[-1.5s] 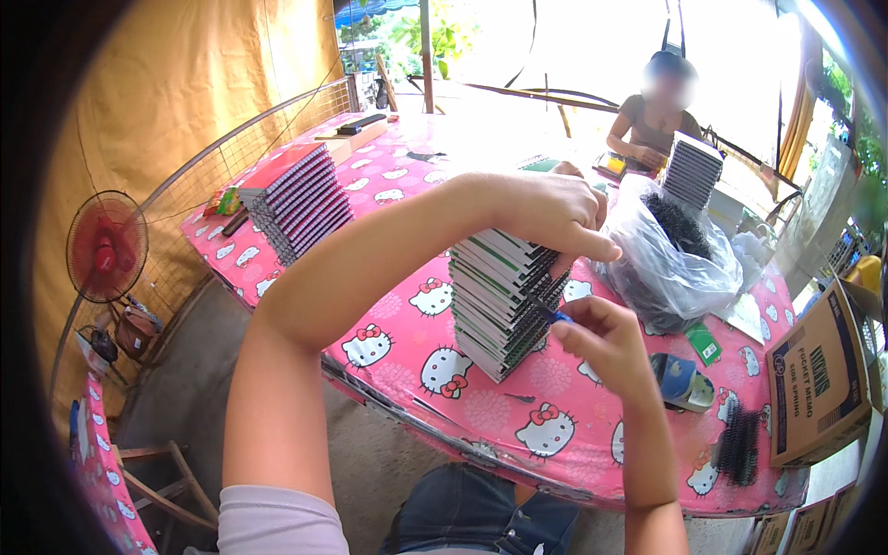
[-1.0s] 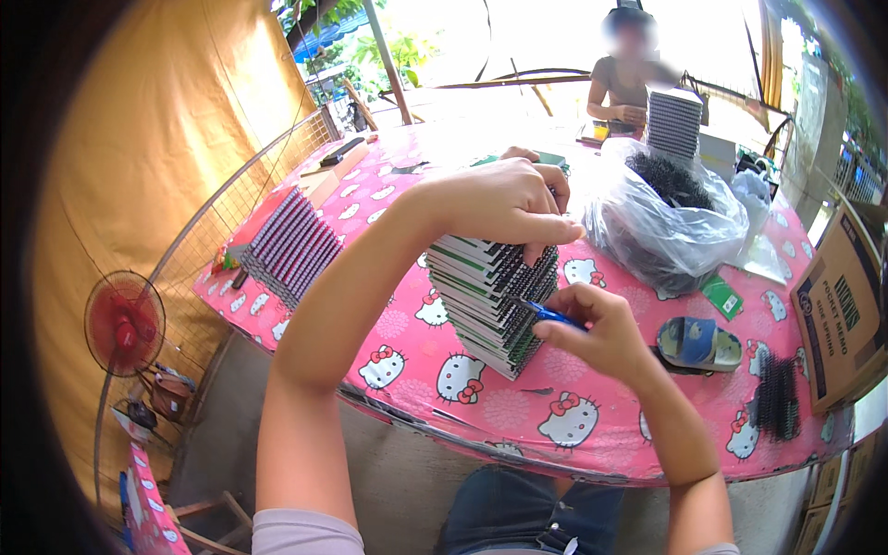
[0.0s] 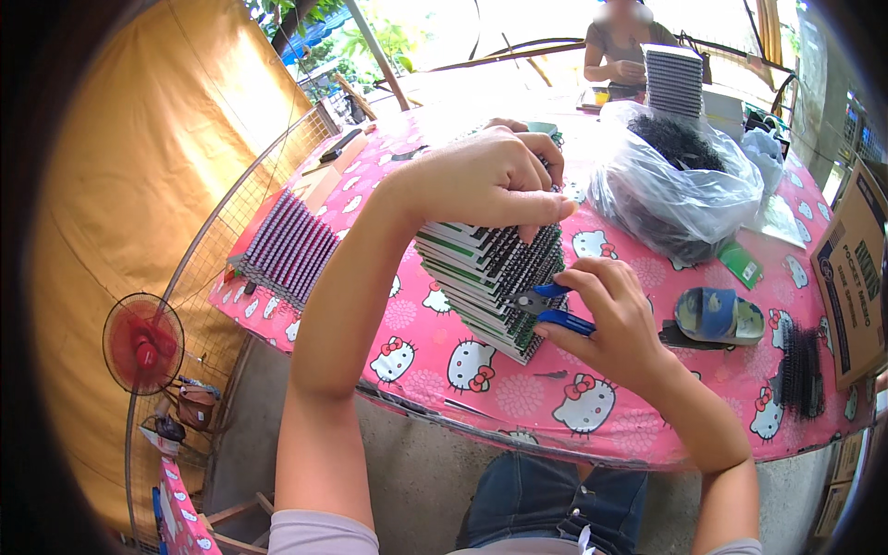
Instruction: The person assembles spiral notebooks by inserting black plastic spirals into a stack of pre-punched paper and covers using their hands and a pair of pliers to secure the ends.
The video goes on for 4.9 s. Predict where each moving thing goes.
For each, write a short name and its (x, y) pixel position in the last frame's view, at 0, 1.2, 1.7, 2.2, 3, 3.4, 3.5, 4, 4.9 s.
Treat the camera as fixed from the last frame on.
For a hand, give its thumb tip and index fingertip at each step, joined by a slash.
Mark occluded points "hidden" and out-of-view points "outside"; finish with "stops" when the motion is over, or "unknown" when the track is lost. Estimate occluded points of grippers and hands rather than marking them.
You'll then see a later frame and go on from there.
blue-handled pliers: (545, 307) (554, 316) (557, 324) (551, 326) (554, 334) (552, 346) (555, 336) stops
right hand: (541, 328)/(562, 283) (549, 336)/(566, 289) (552, 343)/(566, 309) (547, 333)/(559, 328) (554, 352)/(572, 308) (549, 339)/(564, 344) (551, 356)/(568, 329) (555, 351)/(566, 308) (557, 357)/(569, 320)

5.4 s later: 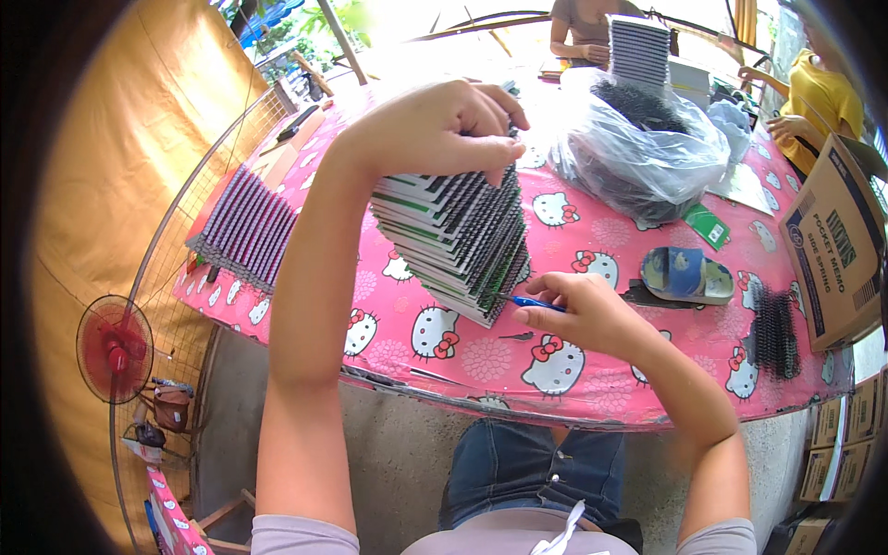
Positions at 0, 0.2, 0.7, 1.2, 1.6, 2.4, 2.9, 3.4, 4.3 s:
blue-handled pliers: (529, 302) (779, 314) (783, 338) (520, 298) (516, 304) (511, 307) (515, 308) (535, 312) (523, 309)
left hand: (512, 159)/(487, 172) (484, 167)/(474, 171) (329, 128)/(343, 101) (381, 262)/(412, 246) (390, 255)/(419, 251) (395, 255)/(417, 247) (400, 255)/(413, 243) stops
right hand: (522, 312)/(537, 298) (772, 331)/(775, 288) (772, 390)/(786, 323) (525, 317)/(526, 280) (516, 321)/(520, 288) (513, 311)/(522, 312) (518, 326)/(527, 292) (534, 328)/(538, 295) (525, 326)/(532, 294)

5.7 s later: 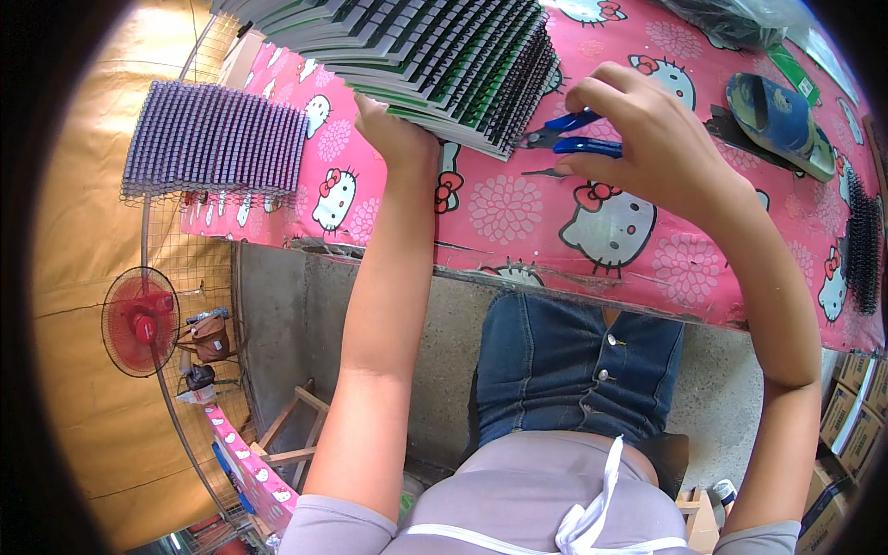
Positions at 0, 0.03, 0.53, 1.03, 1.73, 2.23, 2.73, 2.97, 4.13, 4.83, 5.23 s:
blue-handled pliers: (569, 136) (568, 134) (558, 141) (571, 139) (561, 154) (559, 147) (563, 147) (560, 148) (565, 155) (574, 150) (606, 144)
left hand: (366, 72)/(381, 54) (363, 73)/(381, 54) (362, 74)/(382, 54) (358, 74)/(382, 53) (358, 77)/(386, 55) (363, 75)/(387, 57) (354, 80)/(384, 60) (353, 79)/(384, 56) (381, 86)/(411, 86) (400, 64)/(443, 67) (408, 61)/(452, 63)
right hand: (568, 157)/(580, 110) (571, 157)/(579, 108) (557, 158)/(574, 130) (576, 163)/(576, 112) (558, 161)/(584, 143) (557, 164)/(576, 135) (570, 164)/(581, 121) (559, 164)/(580, 133) (561, 171)/(586, 139) (576, 172)/(591, 135) (606, 162)/(611, 122)

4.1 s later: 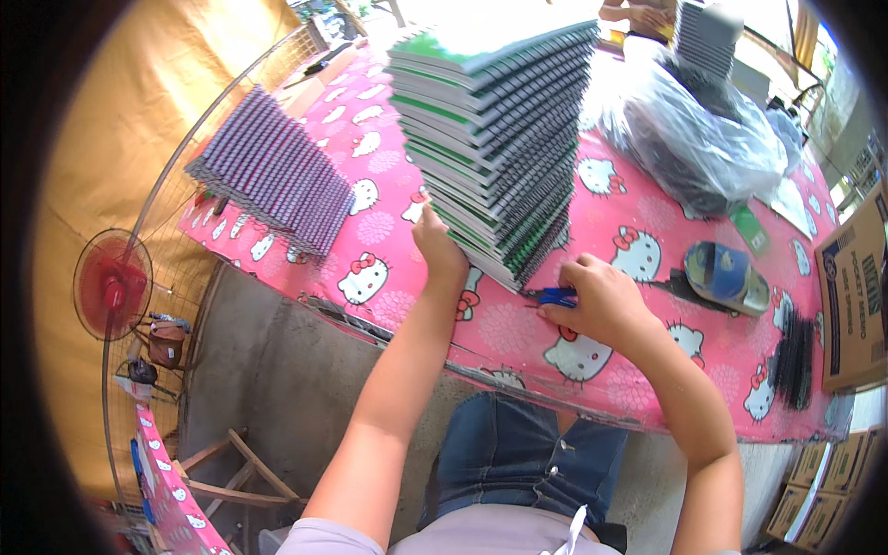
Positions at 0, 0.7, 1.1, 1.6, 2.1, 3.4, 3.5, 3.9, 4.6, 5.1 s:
blue-handled pliers: (552, 296) (559, 292) (583, 291) (563, 300) (559, 295) (616, 323) stops
stack of green spiral notebooks: (494, 153) (494, 153) (494, 153) (494, 153) (494, 153) (494, 122) (499, 112) (508, 83) (569, 42) (602, 27)
left hand: (426, 200)/(449, 209) (447, 188)/(476, 200) (454, 187)/(483, 199) (432, 191)/(464, 204) (435, 192)/(464, 206) (522, 261)/(455, 208) (526, 246)/(460, 197) (533, 196)/(482, 158) (574, 124)/(546, 98) (604, 94)/(584, 73)
right hand: (548, 307)/(570, 286) (557, 309)/(574, 282) (581, 305)/(591, 275) (557, 316)/(569, 279) (548, 305)/(575, 292) (606, 290)/(609, 281) (612, 288)/(615, 280) (614, 262)/(617, 260) (608, 239)/(619, 252) (602, 243)/(614, 254)

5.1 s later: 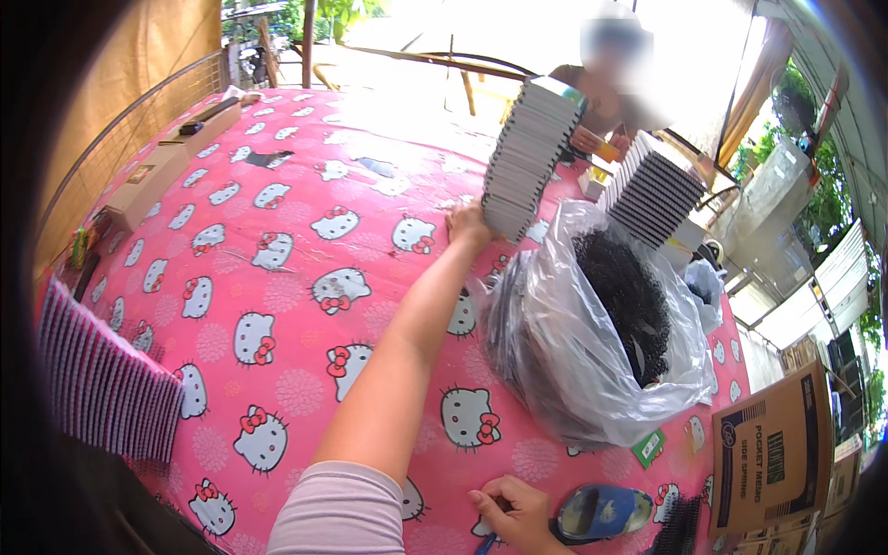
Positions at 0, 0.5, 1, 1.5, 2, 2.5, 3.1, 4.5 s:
stack of red spiral notebooks: (105, 382) (105, 382) (105, 382) (105, 382) (115, 349) (127, 333) (115, 350) (184, 346)
left hand: (503, 239)/(485, 206) (511, 225)/(481, 188) (429, 340)/(427, 303) (218, 492)/(183, 455) (184, 439)/(159, 401) (187, 434)/(166, 401) (180, 425)/(166, 404) (229, 418)/(223, 407)
right hand: (471, 493)/(484, 499) (475, 498)/(485, 503) (502, 467)/(503, 477) (495, 462)/(499, 462) (286, 430)/(275, 402) (217, 381)/(213, 355) (208, 390)/(203, 361) (284, 418)/(284, 370)

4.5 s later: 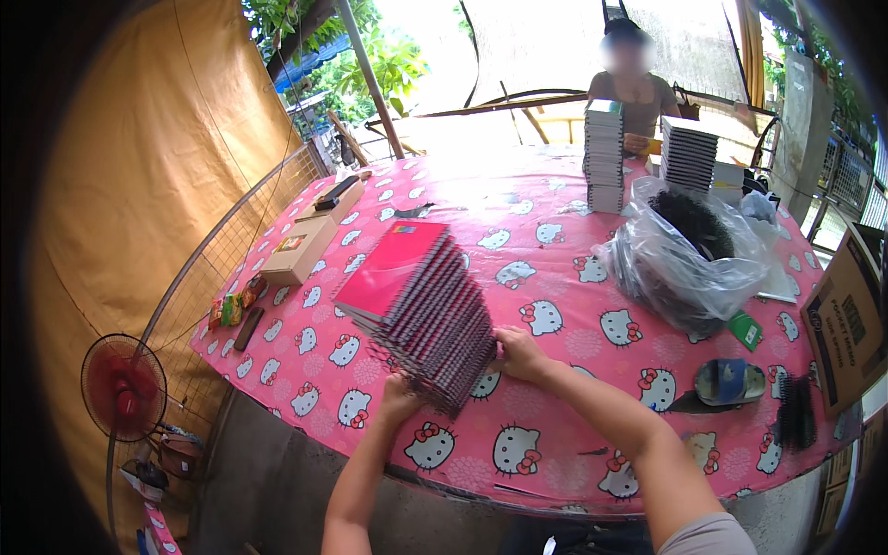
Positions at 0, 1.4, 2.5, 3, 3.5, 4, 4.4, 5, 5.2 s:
blue-handled pliers: (650, 439) (650, 439) (650, 439) (650, 439) (650, 439) (650, 439) (642, 450) (638, 402) (616, 379)
stack of red spiral notebooks: (420, 314) (556, 347) (519, 328) (518, 332) (518, 332) (539, 330) (541, 340) stops
left hand: (432, 391)/(426, 384) (425, 265)/(483, 226) (474, 333)/(495, 313) (447, 382)/(482, 348) (433, 385)/(457, 349) (440, 360)/(472, 334) (456, 393)/(449, 380) (540, 386)/(529, 383) (547, 385)/(532, 385)
right hand: (485, 371)/(483, 335) (540, 411)/(557, 297) (544, 393)/(588, 325) (598, 301)/(582, 340) (621, 361)/(622, 334) (550, 392)/(597, 317) (645, 473)/(643, 427) (623, 429)/(646, 392) (597, 409)/(626, 356)

